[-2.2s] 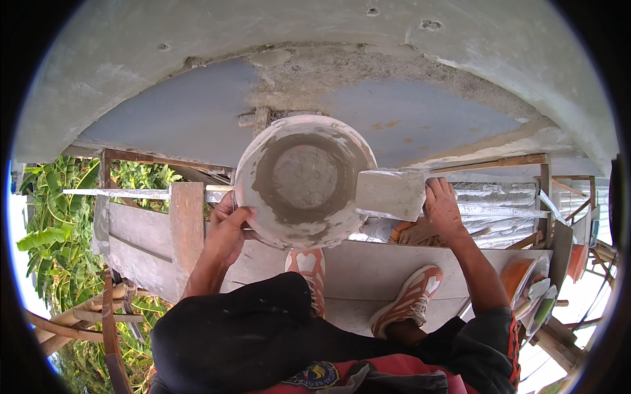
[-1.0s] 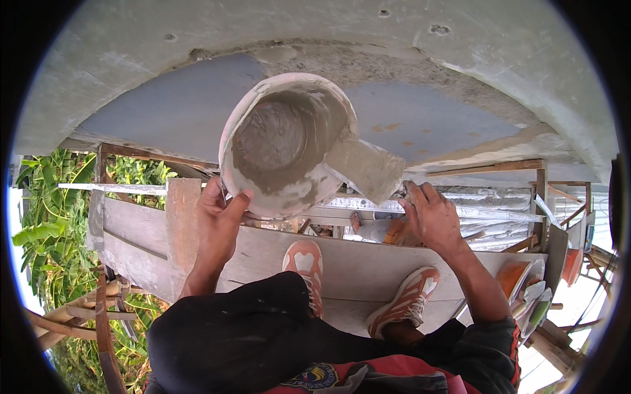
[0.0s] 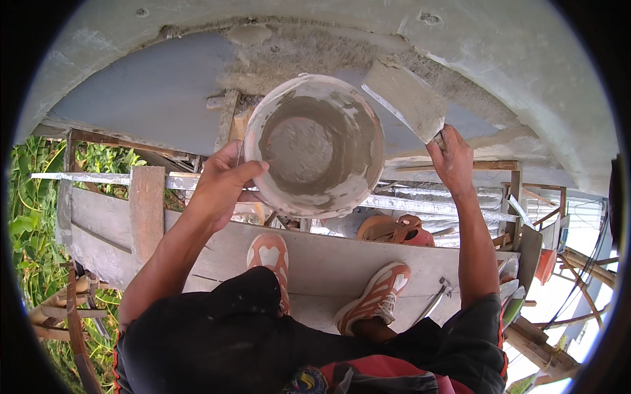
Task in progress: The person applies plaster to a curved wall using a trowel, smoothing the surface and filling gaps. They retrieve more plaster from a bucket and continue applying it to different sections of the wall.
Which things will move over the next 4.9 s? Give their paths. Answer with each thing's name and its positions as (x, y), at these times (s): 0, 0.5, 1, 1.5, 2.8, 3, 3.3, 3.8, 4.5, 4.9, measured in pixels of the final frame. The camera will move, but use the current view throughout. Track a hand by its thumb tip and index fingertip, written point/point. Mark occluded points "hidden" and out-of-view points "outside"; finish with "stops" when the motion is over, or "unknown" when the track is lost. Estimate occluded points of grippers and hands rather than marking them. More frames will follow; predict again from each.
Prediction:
plaster-stained white bucket: (314, 146) (322, 131) (325, 134) (322, 140) (336, 183) (348, 209) (356, 228) (357, 237) (351, 244) (352, 248)
rectangular plastering trowel: (407, 101) (414, 74) (404, 88) (410, 98) (447, 155) (453, 156) (450, 164) stops
left hand: (263, 164)/(264, 151) (273, 148)/(274, 139) (277, 153)/(279, 141) (274, 161)/(276, 148) (276, 191)/(281, 185) (287, 210)/(295, 201) (294, 224)/(306, 211) (298, 231)/(311, 219) stops
right hand: (427, 140)/(436, 127) (426, 120)/(438, 114) (416, 135)/(431, 126) (416, 149)/(429, 147) (447, 226)/(453, 217) (449, 224)/(449, 213) (444, 225)/(450, 228) (445, 225)/(448, 228) (443, 223)/(446, 225) (443, 224)/(445, 219)

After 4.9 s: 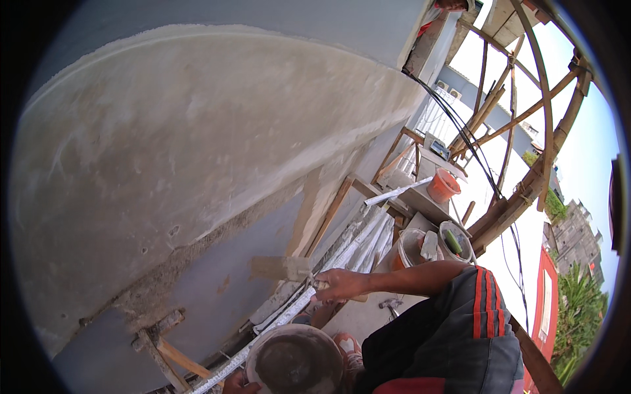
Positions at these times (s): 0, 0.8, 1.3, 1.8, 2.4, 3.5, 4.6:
rectangular plastering trowel: (282, 268) (282, 271) (282, 264) (288, 259) (289, 256) (293, 255) (282, 258)
left hand: (256, 385)/(256, 371) (257, 387)/(254, 376) (262, 382)/(261, 372) (270, 379)/(268, 368) (267, 379)/(266, 366) (268, 377)/(268, 367) (270, 372)/(266, 362)
right hand: (312, 299)/(317, 290) (312, 301)/(318, 297) (313, 293)/(322, 289) (323, 285)/(331, 279) (322, 281)/(330, 276) (327, 280)/(328, 277) (320, 276)/(322, 277)

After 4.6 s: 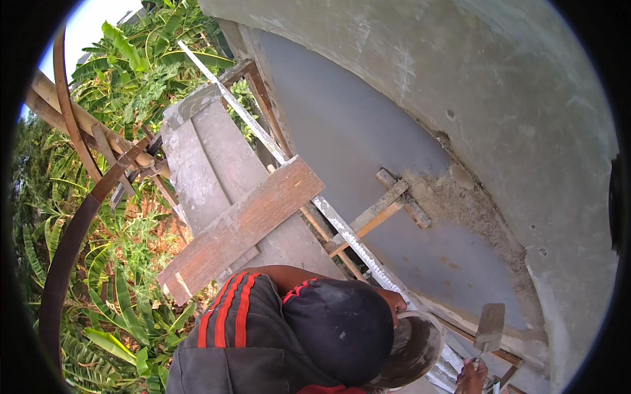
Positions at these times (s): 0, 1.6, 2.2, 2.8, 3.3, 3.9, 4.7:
plaster-stained white bucket: (410, 349) (347, 248) (191, 143) (227, 166) (89, 96) hidden outside
rectangular plastering trowel: (489, 329) (484, 257) (529, 155) (282, 139) (34, 218) hidden outside
left hand: (390, 326)/(397, 320) (300, 268)/(305, 258) (181, 210)/(188, 209) (135, 317)/(240, 294) unknown
right hand: (469, 364)/(467, 366) (468, 320)/(479, 312) (508, 292)/(517, 275) outside unknown

